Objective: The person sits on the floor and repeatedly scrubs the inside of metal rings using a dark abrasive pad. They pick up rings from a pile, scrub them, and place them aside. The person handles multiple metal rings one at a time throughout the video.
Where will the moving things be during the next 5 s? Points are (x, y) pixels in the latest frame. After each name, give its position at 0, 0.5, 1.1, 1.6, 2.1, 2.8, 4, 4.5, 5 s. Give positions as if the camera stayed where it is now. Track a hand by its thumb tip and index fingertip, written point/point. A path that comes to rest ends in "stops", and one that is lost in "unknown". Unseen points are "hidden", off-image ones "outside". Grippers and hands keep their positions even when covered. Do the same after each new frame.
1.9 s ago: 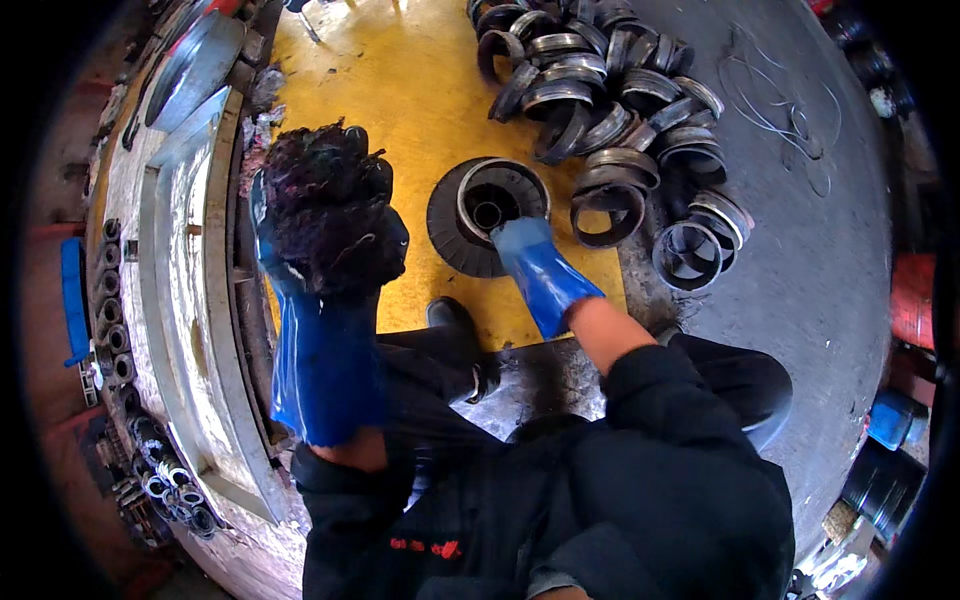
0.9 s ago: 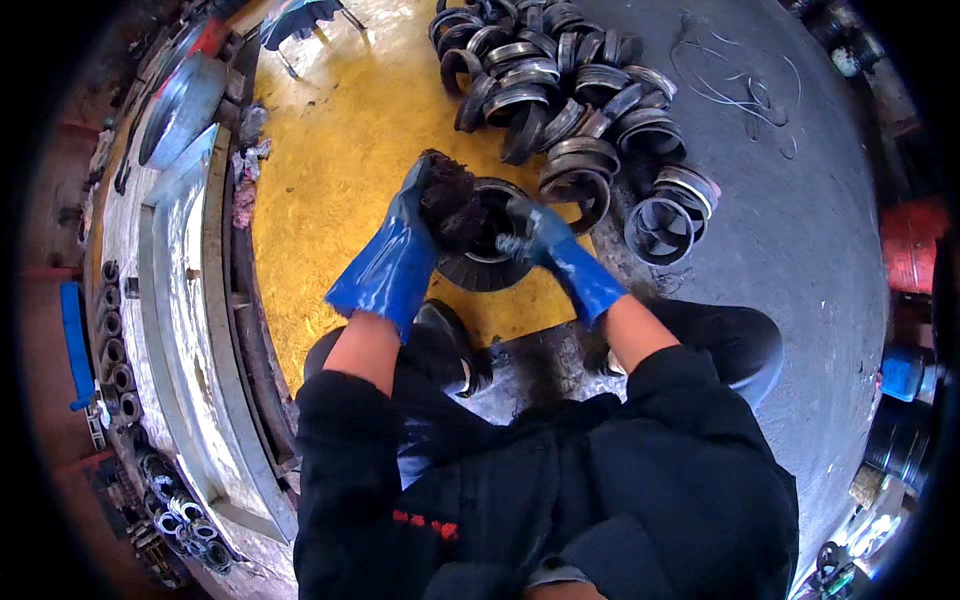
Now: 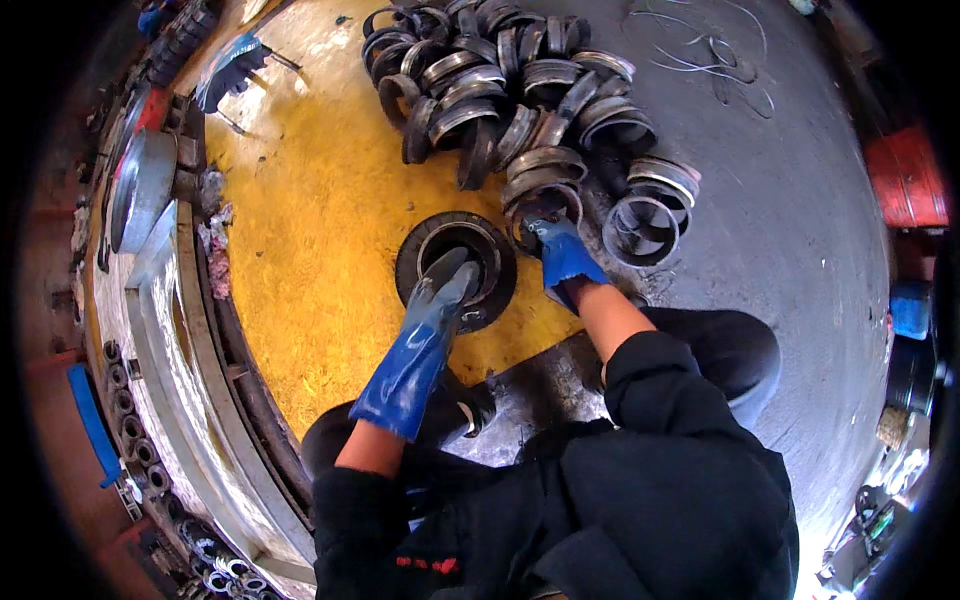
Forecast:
dark abrasive pad: (534, 225) (530, 230) (468, 257) (526, 265) (439, 243) (448, 294) (439, 274) (443, 271) (462, 287)
metal ring: (543, 214) (540, 221) (439, 251) (458, 250) (421, 249) (436, 250) (435, 257) stops
left hand: (461, 267)/(456, 251) (419, 257)/(423, 247) (424, 238)/(424, 227) (429, 243)/(413, 232) (426, 236)/(408, 221) (423, 234)/(413, 222) (413, 231)/(414, 222) (411, 230)/(409, 221) (402, 225)/(413, 223)
right hand: (521, 228)/(525, 209) (523, 215)/(524, 211) (451, 256)/(452, 242) (498, 263)/(502, 250) (447, 259)/(429, 245) (437, 267)/(423, 267) (449, 274)/(442, 263) (437, 252)/(419, 246) (460, 290)/(452, 271)

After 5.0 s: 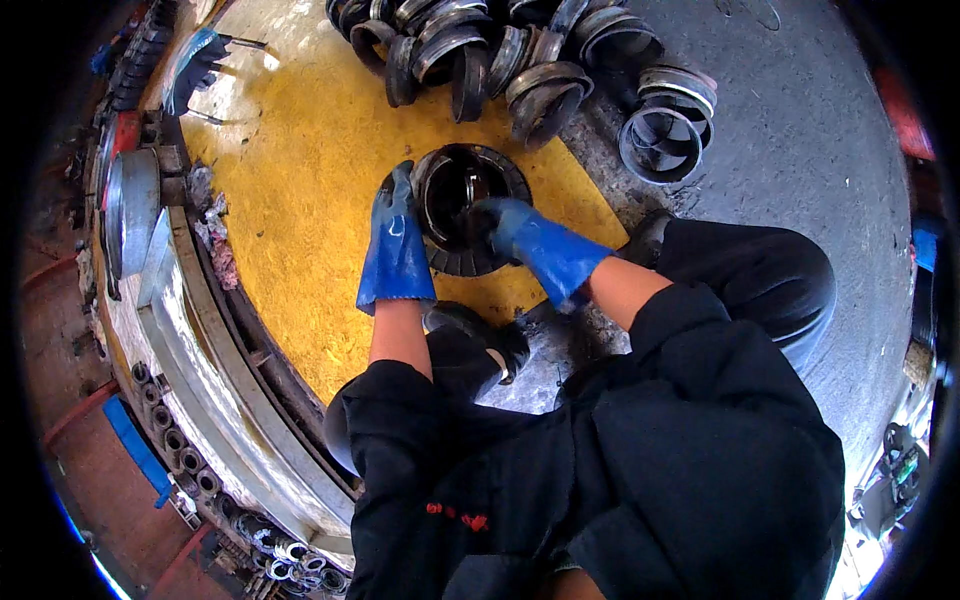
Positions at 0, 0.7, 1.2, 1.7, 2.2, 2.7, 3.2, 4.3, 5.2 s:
dark abrasive pad: (480, 223) (444, 161) (462, 259) (515, 166) (483, 195) (503, 169) (431, 212) (440, 171) (413, 222)
metal ring: (449, 198) (433, 210) (446, 197) (447, 202) (438, 193) (460, 182) (467, 201) (493, 191) (464, 209)
left hand: (404, 167)/(417, 164) (402, 196)/(414, 189) (403, 188)/(416, 182) (428, 200)/(419, 199) (425, 200)/(413, 182) (461, 169)/(468, 165) (460, 201)/(469, 182) (494, 196)/(505, 183) (498, 214)/(503, 199)
right hand: (478, 227)/(467, 208) (458, 154)/(465, 148) (472, 240)/(475, 236) (537, 186)/(521, 180) (505, 193)/(494, 174) (515, 169)/(500, 130) (441, 222)/(417, 190) (430, 185)/(433, 155) (424, 219)/(411, 187)

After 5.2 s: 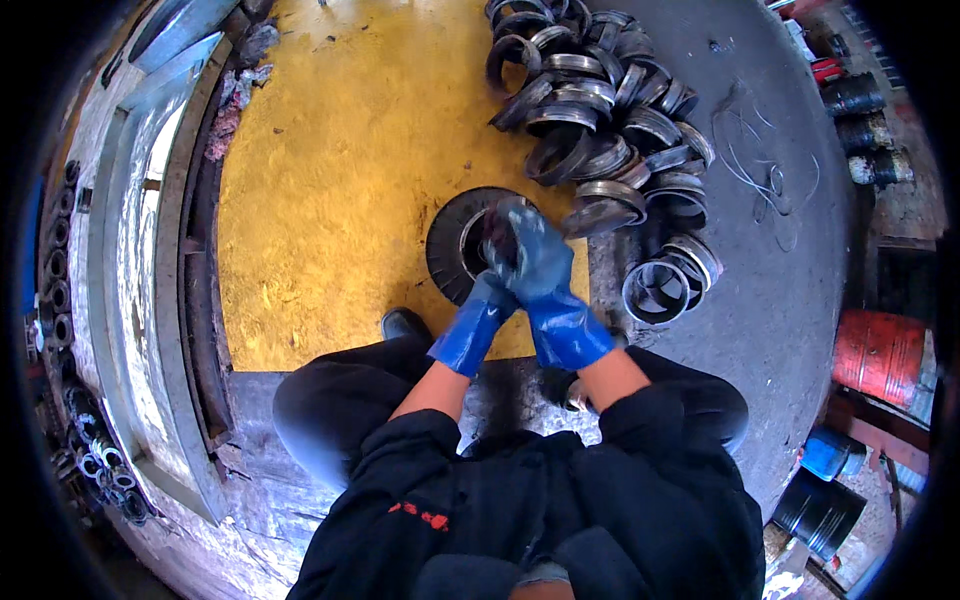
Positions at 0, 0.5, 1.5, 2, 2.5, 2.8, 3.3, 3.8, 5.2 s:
dark abrasive pad: (502, 235) (539, 193) (524, 246) (533, 178) (523, 248) (533, 182) (522, 270) (539, 190) (578, 323)
metal ring: (510, 247) (537, 249) (530, 245) (529, 247) (530, 246) (529, 250) (534, 240) stops
left hand: (533, 272)/(543, 264) (531, 259)/(545, 256) (524, 249)/(540, 244) (530, 271)/(540, 262) (528, 265)/(538, 262) (531, 276)/(542, 269) (511, 250)/(528, 247) (518, 267)/(529, 262) (546, 244)/(529, 231)
right hand: (513, 241)/(525, 210) (528, 203)/(535, 191) (521, 257)/(532, 223) (530, 186)/(531, 193) (525, 257)/(538, 226) (535, 196)/(537, 194) (522, 272)/(541, 236) (537, 189)/(532, 191) (592, 293)/(586, 287)

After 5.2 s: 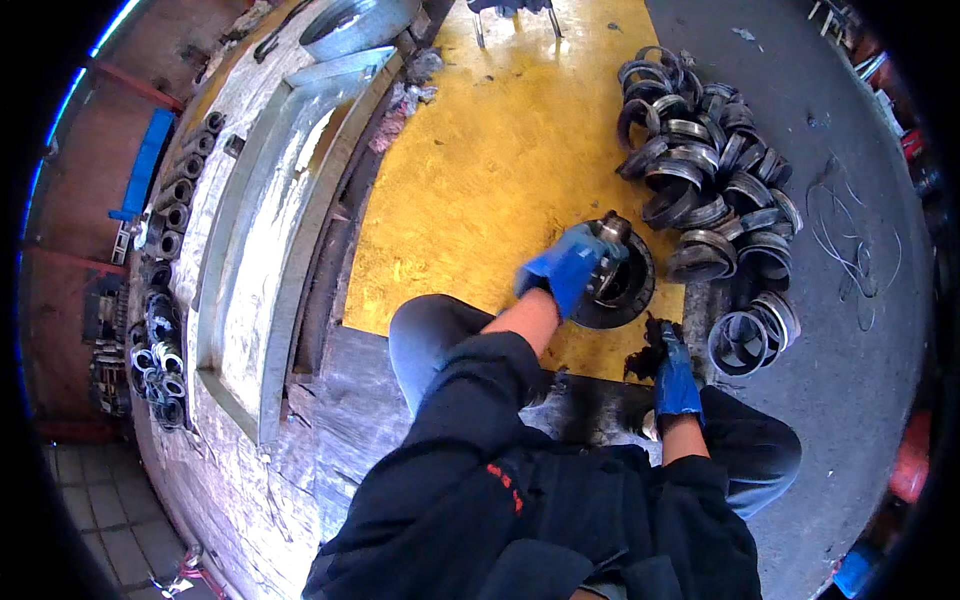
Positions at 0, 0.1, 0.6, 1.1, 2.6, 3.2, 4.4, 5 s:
dark abrasive pad: (648, 351) (630, 355) (628, 353) (649, 343) (688, 336) (591, 305) (584, 288) (630, 251)
metal ring: (606, 255) (561, 241) (525, 197) stops
metal ring: (699, 265) (699, 265) (699, 265) (699, 265) (692, 303) (590, 251) (588, 261) (592, 265)
left hand: (620, 252)/(608, 246) (565, 226)/(561, 222) (311, 192)/(319, 188) (551, 163)/(553, 167) (607, 211)/(605, 206) (616, 257)/(612, 238) (597, 238)/(594, 227) (606, 232)/(604, 222)
right hand: (663, 323)/(658, 318) (645, 329)/(642, 326) (632, 325)/(629, 321) (676, 325)/(666, 321) (719, 308)/(708, 307) (611, 281)/(608, 280) (568, 287)/(565, 284) (646, 246)/(640, 236)

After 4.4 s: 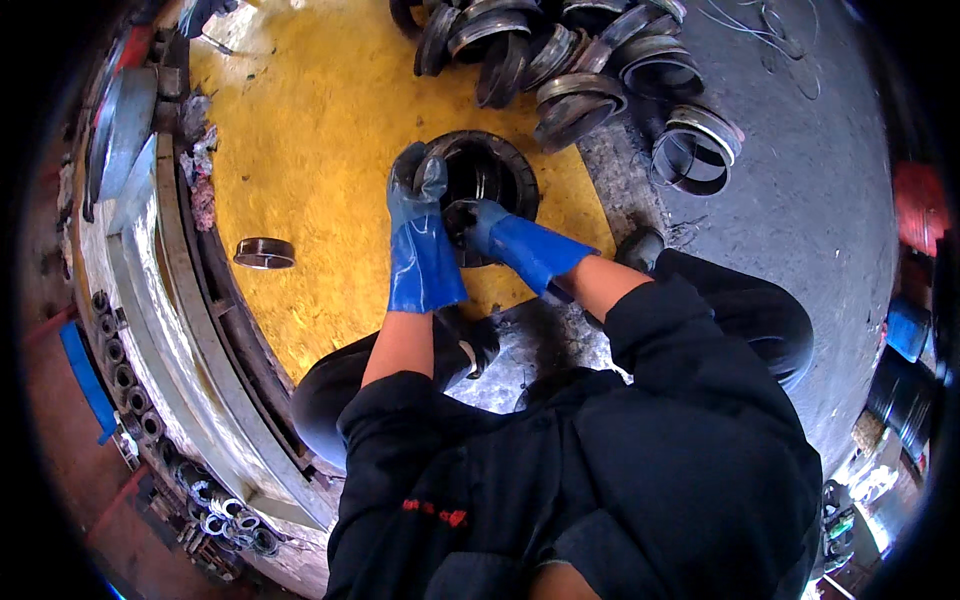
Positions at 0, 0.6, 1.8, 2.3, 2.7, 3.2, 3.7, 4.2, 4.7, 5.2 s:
dark abrasive pad: (462, 222) (478, 163) (468, 145) (473, 209) (394, 194) (471, 163) (488, 210) (474, 204) (466, 177) (457, 215)
left hand: (432, 172)/(425, 158) (439, 158)/(434, 143) (392, 175)/(415, 173) (414, 184)/(414, 176) (402, 175)/(420, 167) (403, 176)/(425, 173) (414, 179)/(431, 175) (446, 175)/(457, 172) (444, 172)/(429, 162) (443, 178)/(430, 166)
right hand: (443, 235)/(440, 230) (493, 146)/(481, 137) (482, 155)/(470, 127) (481, 224)/(494, 211) (405, 205)/(400, 176) (498, 178)/(465, 153) (495, 228)/(494, 206) (495, 182)/(482, 180) (462, 181)/(459, 164) (452, 191)/(434, 186)

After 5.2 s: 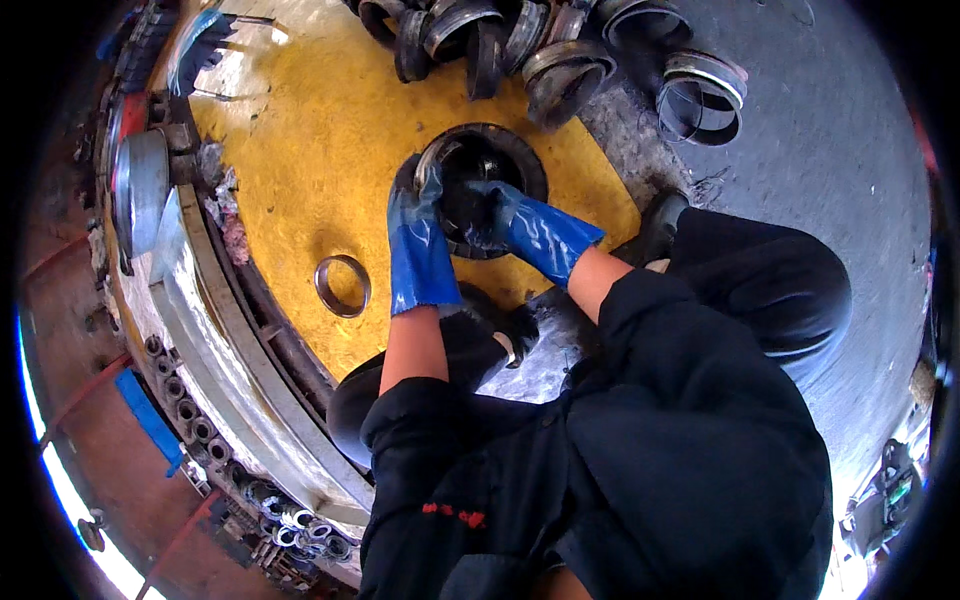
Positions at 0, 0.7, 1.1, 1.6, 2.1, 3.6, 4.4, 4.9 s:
dark abrasive pad: (471, 207) (473, 201) (540, 132) (522, 178) (482, 153) (468, 121) (431, 130) (453, 195)
metal ring: (458, 177) (460, 180) (478, 176) (470, 191) (509, 167) (520, 158) (494, 180) (507, 167)
left hand: (442, 174)/(431, 164) (450, 176)/(435, 166) (445, 188)/(442, 161) (423, 153)/(458, 147) (518, 168)/(518, 153) (547, 187)/(545, 171) (528, 207)/(524, 194) (518, 190)/(522, 178)
right hand: (461, 185)/(444, 183) (500, 216)/(480, 203) (523, 144)/(514, 123) (514, 162)/(503, 137) (489, 179)/(475, 123) (467, 123)/(468, 122) (427, 151)/(436, 136) (452, 203)/(448, 157)

